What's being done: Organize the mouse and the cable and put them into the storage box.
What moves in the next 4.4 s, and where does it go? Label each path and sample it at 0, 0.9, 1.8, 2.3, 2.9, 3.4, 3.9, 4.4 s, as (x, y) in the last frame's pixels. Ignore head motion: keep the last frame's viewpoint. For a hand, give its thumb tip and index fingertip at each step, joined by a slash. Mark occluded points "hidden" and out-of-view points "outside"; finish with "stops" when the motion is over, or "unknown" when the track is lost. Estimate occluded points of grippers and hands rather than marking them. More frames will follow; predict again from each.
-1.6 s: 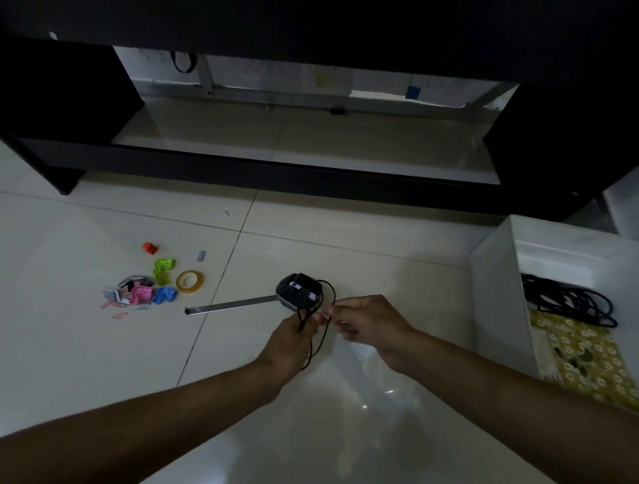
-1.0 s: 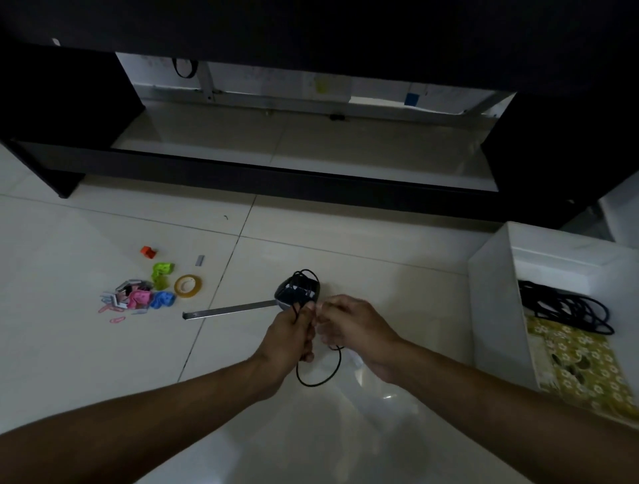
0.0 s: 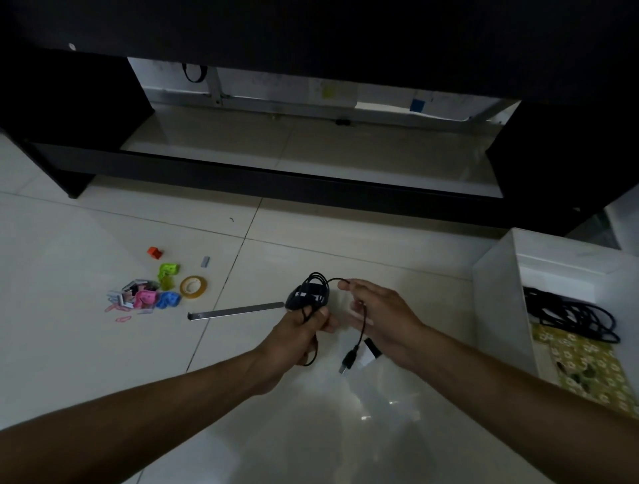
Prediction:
black wired mouse: (307, 296) (327, 318) (566, 295) (636, 342) outside (574, 288) (526, 298) (527, 297)
left hand: (325, 306)/(335, 324) (325, 290)/(313, 307) (505, 239)/(525, 261) (579, 320)/(602, 331) (614, 344)/(619, 338) (526, 272)/(527, 263) (523, 296)/(522, 270) (522, 296)/(519, 272)
right hand: (346, 288)/(335, 288) (325, 333)/(313, 284) (552, 278)/(525, 268) (612, 329)/(582, 315) (622, 344)/(628, 302) (559, 312)/(561, 261) (518, 317)/(505, 273) (519, 314)/(510, 275)

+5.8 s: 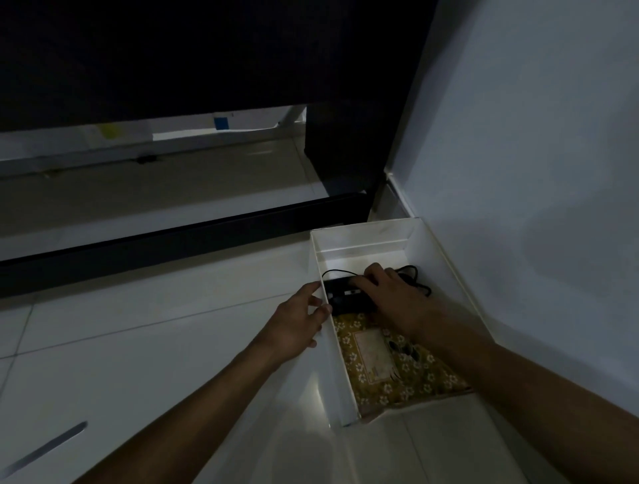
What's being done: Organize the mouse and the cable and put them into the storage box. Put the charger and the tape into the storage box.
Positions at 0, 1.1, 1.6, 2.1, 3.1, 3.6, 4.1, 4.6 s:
white and black charger: (205, 434) (205, 434) (205, 434) (205, 434) (65, 469) (60, 461) (67, 431) (79, 429)
left hand: (330, 301)/(322, 276) (294, 296)/(299, 267) outside outside outside outside outside outside
right hand: (372, 308)/(350, 276) (337, 249)/(335, 251) outside/(19, 470) outside/(130, 467) outside outside (19, 447)/(12, 434) (11, 422)/(8, 438)

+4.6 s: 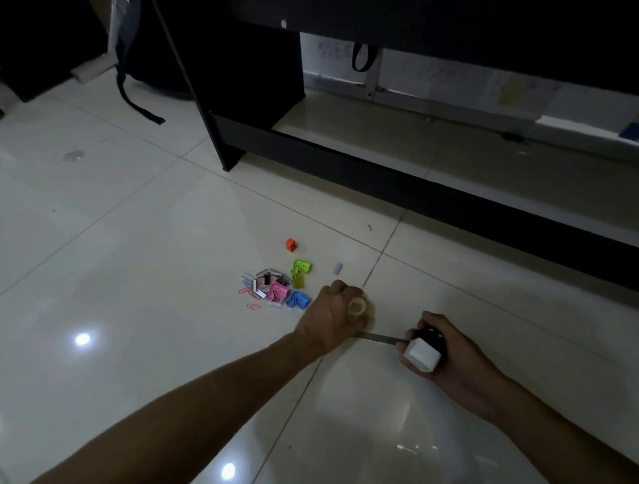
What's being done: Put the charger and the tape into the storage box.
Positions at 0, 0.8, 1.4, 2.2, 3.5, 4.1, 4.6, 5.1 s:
white and black charger: (425, 350) (444, 401) (617, 465) outside outside outside outside hidden
yellow tape roll: (358, 307) (425, 409) (625, 468) outside outside stops
left hand: (366, 318)/(362, 293) (437, 424)/(456, 353) outside outside outside outside outside outside
right hand: (417, 318)/(417, 330) (424, 409)/(427, 379) outside/(574, 423) outside outside outside outside outside

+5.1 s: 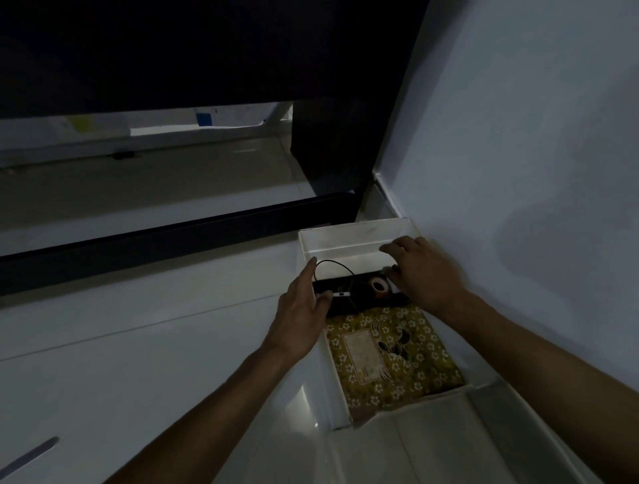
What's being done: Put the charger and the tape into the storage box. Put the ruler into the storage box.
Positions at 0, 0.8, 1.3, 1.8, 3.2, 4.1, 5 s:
metal ruler: (28, 457) (28, 457) (28, 457) outside outside (368, 160) (389, 285)
left hand: (329, 289)/(317, 255) outside outside outside outside (245, 290)/(253, 281) (332, 323)/(310, 273)
right hand: (384, 265)/(381, 242) outside outside outside outside (343, 205)/(335, 188) (397, 306)/(395, 302)

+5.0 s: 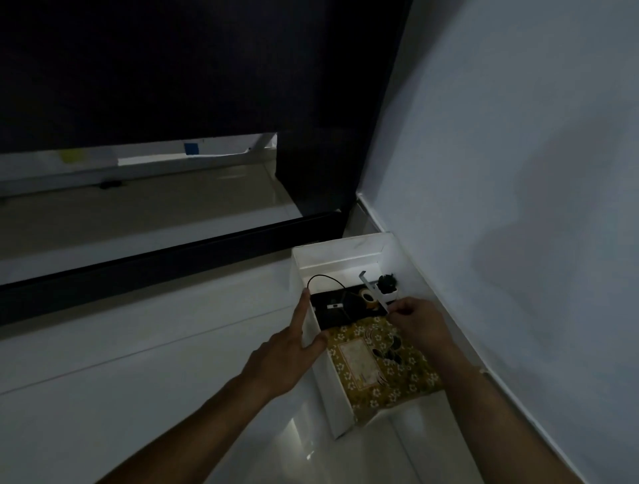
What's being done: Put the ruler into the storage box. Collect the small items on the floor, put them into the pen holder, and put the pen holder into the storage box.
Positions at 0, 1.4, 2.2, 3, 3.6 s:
metal ruler: (377, 295) (397, 320) hidden hidden hidden
left hand: (331, 330)/(307, 285) (329, 328)/(306, 285) (296, 310)/(300, 300) unknown
right hand: (388, 313)/(385, 310) (414, 326)/(413, 329) (339, 271)/(352, 290) unknown

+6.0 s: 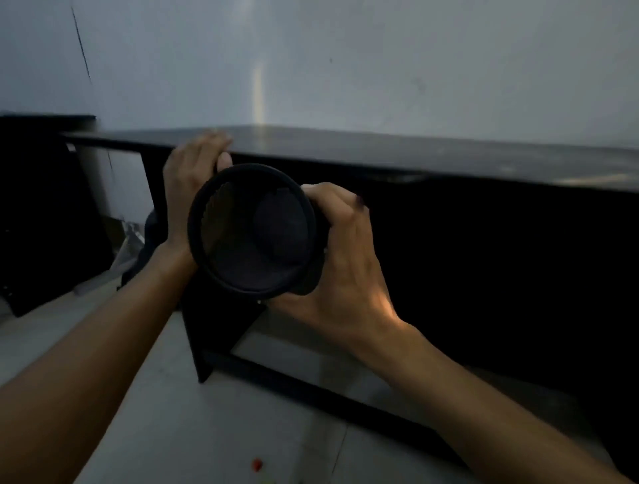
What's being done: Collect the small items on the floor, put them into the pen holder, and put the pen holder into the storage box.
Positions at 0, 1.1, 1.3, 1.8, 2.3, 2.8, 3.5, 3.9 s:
black mesh pen holder: (256, 232) (368, 481) outside outside stops
left hand: (214, 154)/(218, 136) outside outside outside outside outside outside/(259, 481) outside
right hand: (258, 274)/(308, 189) outside/(373, 454) outside outside outside outside outside outside

